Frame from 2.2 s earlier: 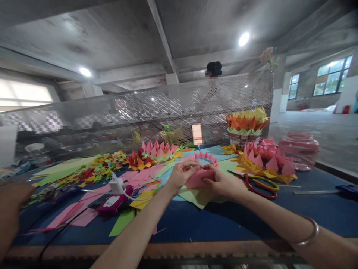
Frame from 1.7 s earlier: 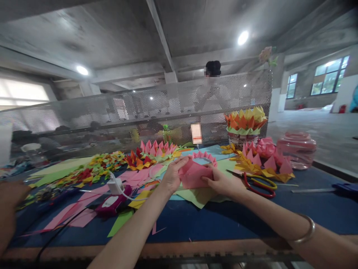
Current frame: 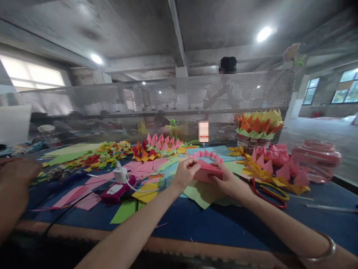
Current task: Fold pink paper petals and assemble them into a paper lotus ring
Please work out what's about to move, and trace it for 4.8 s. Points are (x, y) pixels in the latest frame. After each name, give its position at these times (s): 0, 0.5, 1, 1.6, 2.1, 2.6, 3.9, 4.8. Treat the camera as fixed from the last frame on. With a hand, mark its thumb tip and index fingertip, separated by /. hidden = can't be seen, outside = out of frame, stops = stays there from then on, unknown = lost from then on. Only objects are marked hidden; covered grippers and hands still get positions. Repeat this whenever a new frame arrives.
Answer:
left hand: (202, 165)/(202, 169) (203, 162)/(203, 169) (200, 160)/(200, 162) (202, 165)/(201, 168) (201, 159)/(208, 168) (203, 162)/(204, 169) (206, 171)/(204, 172) (200, 175)/(206, 168)

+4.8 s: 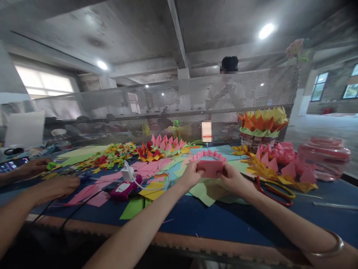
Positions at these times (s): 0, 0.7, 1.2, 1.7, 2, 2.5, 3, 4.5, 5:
stack of pink paper squares: (210, 169) (209, 170) (212, 171) (218, 183) (219, 181) (217, 172) (209, 169) (187, 165) (187, 165)
pink paper petal ring: (209, 156) (209, 156) (209, 156) (207, 157) (206, 155) (203, 151) (208, 148) stops
yellow paper square: (153, 191) (153, 191) (153, 191) (153, 191) (153, 191) (153, 191) (153, 191) (151, 188) (174, 169)
left hand: (204, 174)/(209, 167) (208, 175)/(207, 176) (211, 178)/(211, 181) (213, 192)/(217, 191) (214, 196)/(221, 197) (215, 193)/(218, 196) (209, 184)/(214, 176) unknown

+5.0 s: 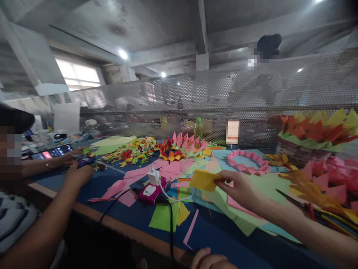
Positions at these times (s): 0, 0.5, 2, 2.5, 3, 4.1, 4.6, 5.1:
yellow paper square: (204, 180) hidden (197, 221) (197, 221) (197, 220) (198, 221) (197, 221) (189, 217)
right hand: (218, 183)/(212, 184) (214, 190)/(202, 189) (212, 170)/(204, 170) (187, 172)/(187, 173) (173, 174)/(174, 174) (183, 171)/(177, 168) (180, 173)/(177, 171) (199, 177)/(198, 174)

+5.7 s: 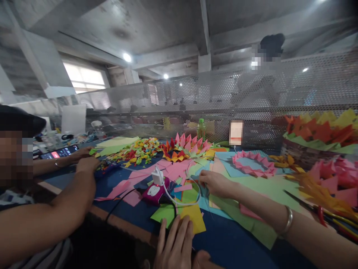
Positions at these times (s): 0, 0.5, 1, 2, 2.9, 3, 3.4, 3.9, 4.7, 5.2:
orange paper square: hidden hidden (198, 164) (194, 164) (245, 180) (248, 180) (255, 186) (253, 188) (256, 187) (248, 179)
green paper square: (190, 197) (188, 199) (198, 176) (184, 194) stops
left hand: (199, 253)/(194, 225) (201, 252)/(193, 225) (201, 254)/(194, 225) (201, 251)/(195, 226) (249, 181)/(244, 181) (252, 181)/(245, 181) (261, 190)/(251, 188) (255, 189)/(247, 187) (255, 189)/(245, 189) (245, 181)/(240, 183)
right hand: (209, 184)/(204, 188) (193, 187)/(196, 185) (203, 168)/(203, 161) (202, 163)/(202, 162) (255, 174)/(253, 173) (259, 175)/(256, 175) (265, 177)/(263, 180) (264, 180)/(260, 181) (267, 178)/(263, 179) (267, 178)/(261, 180)

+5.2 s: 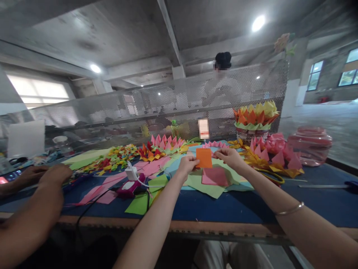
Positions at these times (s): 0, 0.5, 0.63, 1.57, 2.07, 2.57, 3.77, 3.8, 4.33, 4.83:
orange paper square: (204, 158) (202, 157) (200, 155) (183, 153) (189, 144) (201, 158) (206, 168) stops
long orange paper strip: hidden hidden hidden hidden hidden hidden (190, 136) (190, 136) (200, 127) (200, 124)
large pale green paper sheet: (208, 186) (208, 186) (208, 186) (208, 186) (212, 176) (189, 173) stops
left hand: (203, 160)/(200, 163) (201, 161)/(198, 163) (198, 158)/(195, 160) (179, 153)/(180, 153) (187, 150)/(187, 149) (195, 159)/(194, 161) (198, 168)/(200, 168) stops
right hand: (216, 154)/(214, 157) (218, 179)/(216, 171) (218, 179)/(218, 173) (219, 170)/(217, 165) (219, 172)/(215, 163) (214, 159)/(212, 154) (194, 132)/(195, 130) (195, 130)/(195, 129) (211, 121)/(212, 121) (205, 118)/(206, 118)

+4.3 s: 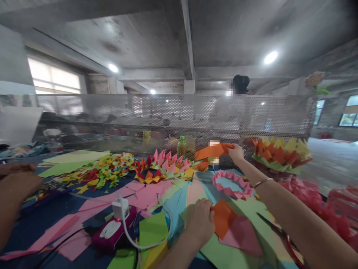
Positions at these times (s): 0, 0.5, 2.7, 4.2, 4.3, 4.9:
orange paper square: (223, 218) (224, 219) (225, 224) (225, 222) (224, 219) (224, 207)
long orange paper strip: (213, 151) (215, 149) (144, 190) stops
left hand: (210, 213)/(213, 214) (211, 213)/(213, 214) (215, 220)/(215, 217) (212, 218)/(215, 217) (212, 215)/(214, 215) (215, 206)/(214, 211)
right hand: (227, 147)/(228, 147) (222, 144)/(222, 144) (177, 178)/(179, 178) unknown

